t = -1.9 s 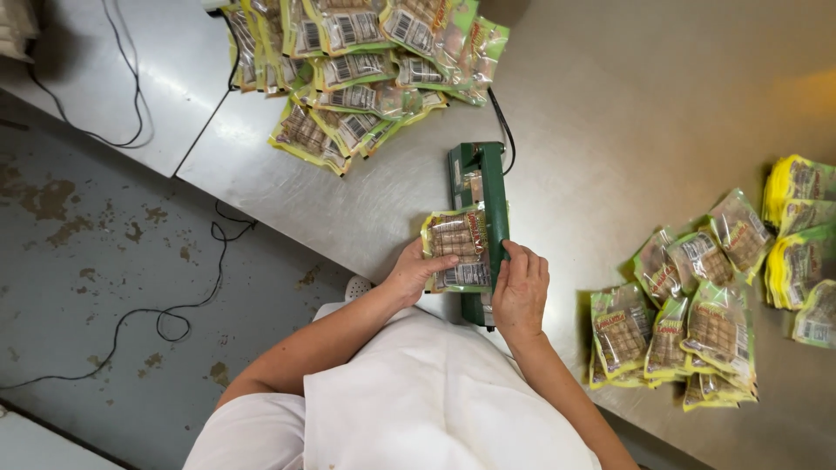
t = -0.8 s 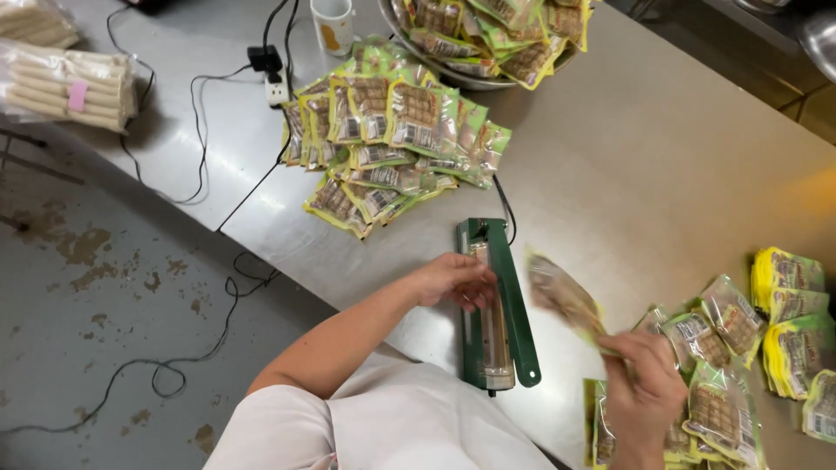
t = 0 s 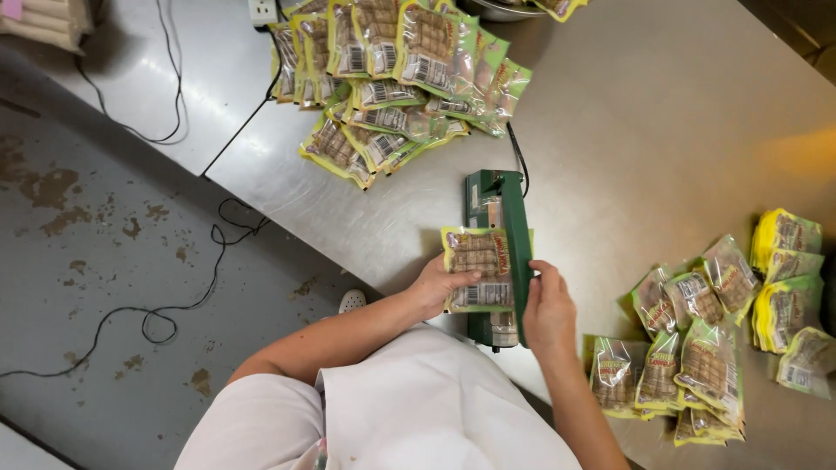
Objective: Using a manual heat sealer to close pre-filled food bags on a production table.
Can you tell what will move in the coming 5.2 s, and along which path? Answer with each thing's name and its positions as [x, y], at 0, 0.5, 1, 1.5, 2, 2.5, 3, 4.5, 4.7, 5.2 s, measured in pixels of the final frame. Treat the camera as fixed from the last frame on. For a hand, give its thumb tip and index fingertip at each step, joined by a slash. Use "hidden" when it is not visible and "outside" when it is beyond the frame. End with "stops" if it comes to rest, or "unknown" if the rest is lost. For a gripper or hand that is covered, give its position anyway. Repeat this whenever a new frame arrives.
yellow-green food bag: [481, 269] [475, 267] [475, 266] [473, 269] [426, 124] [410, 37] stops
yellow-green food bag: [653, 303] [653, 303] [653, 303] [653, 303] [656, 295] [658, 281] [459, 284] [473, 268] [474, 269] [455, 268]
left hand: [486, 280]/[480, 254] [481, 276]/[473, 257] [481, 276]/[474, 257] [485, 279]/[470, 255] [427, 142]/[371, 131] [473, 228]/[477, 216] [444, 277]/[452, 262] [480, 274]/[477, 258] [482, 279]/[477, 258] [463, 280]/[449, 258]
right hand: [533, 284]/[529, 265] [529, 288]/[519, 271] [529, 288]/[521, 270] [533, 285]/[525, 268] [631, 302]/[668, 300] [694, 276]/[694, 267] [530, 272]/[529, 260] [526, 288]/[519, 267] [526, 287]/[520, 266] [599, 270]/[602, 257]

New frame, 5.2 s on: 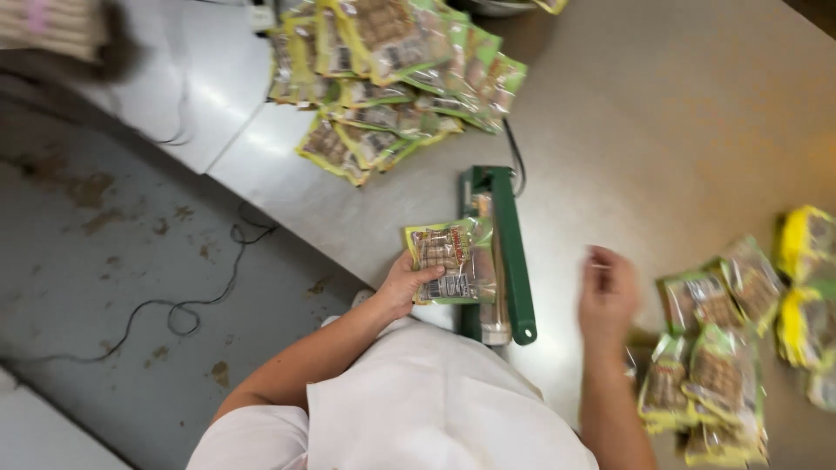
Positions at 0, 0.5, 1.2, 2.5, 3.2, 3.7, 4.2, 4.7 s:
yellow-green food bag: [448, 261] [324, 160] [308, 157] stops
yellow-green food bag: [700, 302] [718, 303] [479, 234] [466, 257] [463, 249] [442, 244] [296, 124] [280, 121]
yellow-green food bag: [752, 282] [752, 282] [752, 282] [752, 282] [752, 282] [752, 282] [743, 258] [733, 233]
left hand: [453, 272]/[440, 251] [306, 157]/[241, 147] [423, 207]/[481, 211] [469, 263]/[469, 255] [471, 269]/[465, 244] [438, 254]/[424, 231] [343, 166]/[318, 125] [443, 240]/[445, 227]
right hand: [591, 262]/[594, 248] [680, 281]/[681, 280] [556, 256]/[540, 259] [517, 281]/[508, 257] [514, 274]/[506, 252] [607, 247]/[606, 239] unknown

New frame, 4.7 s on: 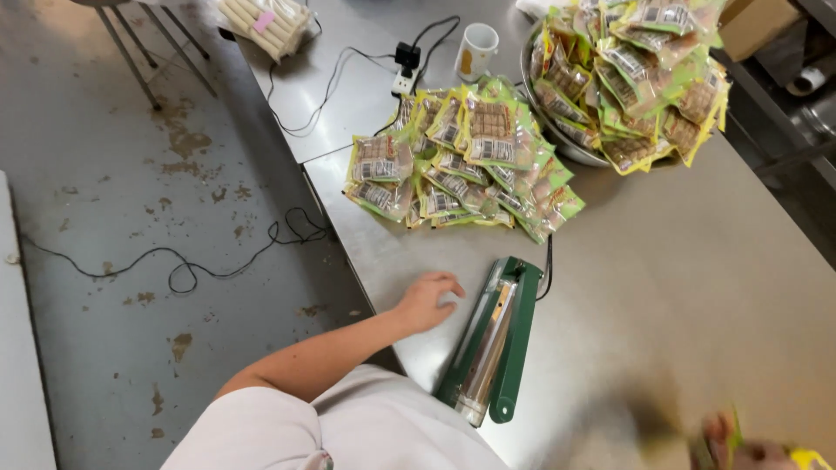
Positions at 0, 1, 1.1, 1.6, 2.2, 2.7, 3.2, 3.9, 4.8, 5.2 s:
yellow-green food bag: [722, 440] [465, 336] [463, 334] [465, 334] [465, 329] [462, 330] [413, 193] [402, 163] [382, 154] [382, 154]
yellow-green food bag: outside outside outside outside outside outside outside outside [456, 337] [469, 326]
left hand: [455, 307]/[462, 296] [467, 350]/[477, 326] [467, 350]/[475, 325] [464, 350]/[472, 329] [467, 352]/[475, 329] [474, 352]/[466, 320] [407, 204]/[381, 173] [426, 207]/[426, 182] [427, 326]/[440, 323] [459, 341]/[470, 319]
right hand: [770, 438]/[784, 428] [507, 372]/[513, 355] [505, 373]/[508, 358] [504, 376]/[506, 357] [504, 373]/[506, 354] [505, 367]/[507, 351] [537, 407]/[538, 397] outside [510, 354]/[518, 336] [516, 358]/[519, 340]

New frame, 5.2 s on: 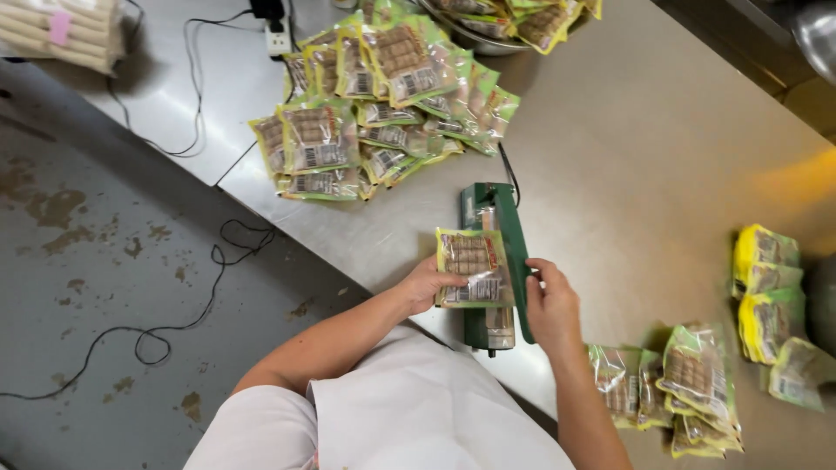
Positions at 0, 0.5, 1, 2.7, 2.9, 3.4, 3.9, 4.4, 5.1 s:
yellow-green food bag: [473, 269] [468, 268] [467, 264] [326, 142] [333, 137] stops
yellow-green food bag: [695, 368] [695, 368] [695, 368] [699, 344] [634, 263] [459, 291] [471, 277] stops
left hand: [470, 287]/[469, 261] [467, 286]/[466, 259] [473, 275]/[471, 257] [357, 156]/[323, 116] [456, 229]/[458, 222] [445, 293]/[450, 275] [467, 275]/[468, 262] [470, 281]/[471, 264] [475, 283]/[473, 262]
right hand: [530, 279]/[525, 263] [523, 294]/[514, 275] [521, 294]/[514, 273] [697, 338]/[703, 339] [671, 308]/[681, 304] [522, 266]/[527, 251] [519, 289]/[515, 270] stops

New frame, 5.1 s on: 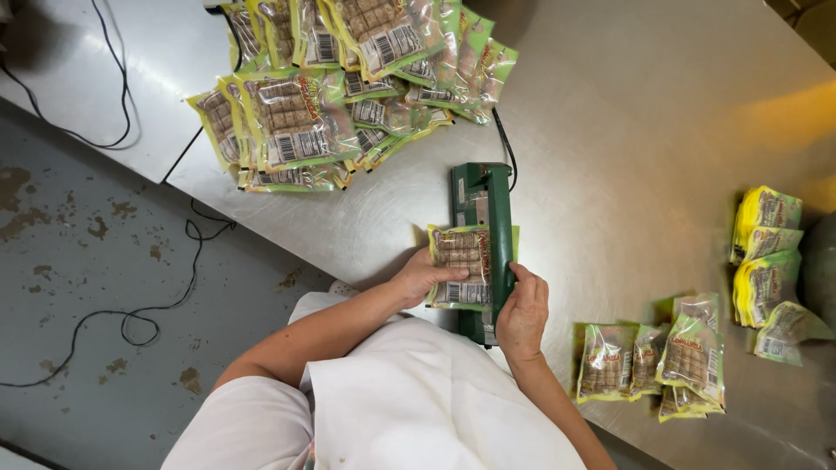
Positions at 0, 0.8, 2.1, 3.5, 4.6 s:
yellow-green food bag: [465, 266] [375, 176] [309, 92] stops
yellow-green food bag: [606, 362] [611, 347] [454, 303] [458, 266] [368, 143]
left hand: [472, 278]/[469, 253] [373, 205]/[328, 164] [438, 292]/[445, 277] [467, 268]/[466, 249] [360, 139]/[321, 112]
right hand: [521, 288]/[511, 266] [583, 332]/[602, 330] [526, 272]/[537, 248] [518, 280]/[513, 260] [566, 328]/[562, 323]

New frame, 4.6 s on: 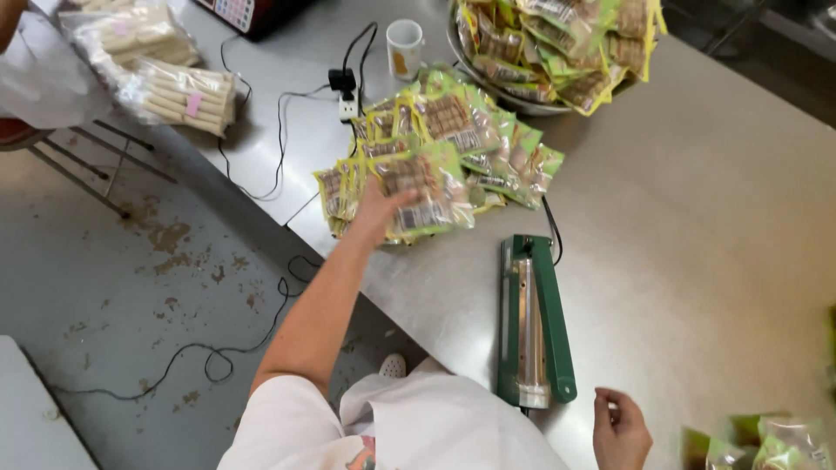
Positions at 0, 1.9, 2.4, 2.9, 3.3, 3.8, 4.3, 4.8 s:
yellow-green food bag: [422, 191] [382, 156] [381, 159] [406, 200] [426, 274] [428, 286] [413, 256] [384, 152]
yellow-green food bag: hidden hidden [645, 337] [443, 310] [467, 287] [467, 287] [446, 304] [447, 314]
left hand: [419, 193]/[395, 177] [412, 199]/[407, 176] [410, 172]/[408, 180] [400, 215]/[397, 214] [435, 310]/[436, 302] [440, 321]/[433, 315] [410, 270]/[405, 275] [417, 186]/[415, 181]

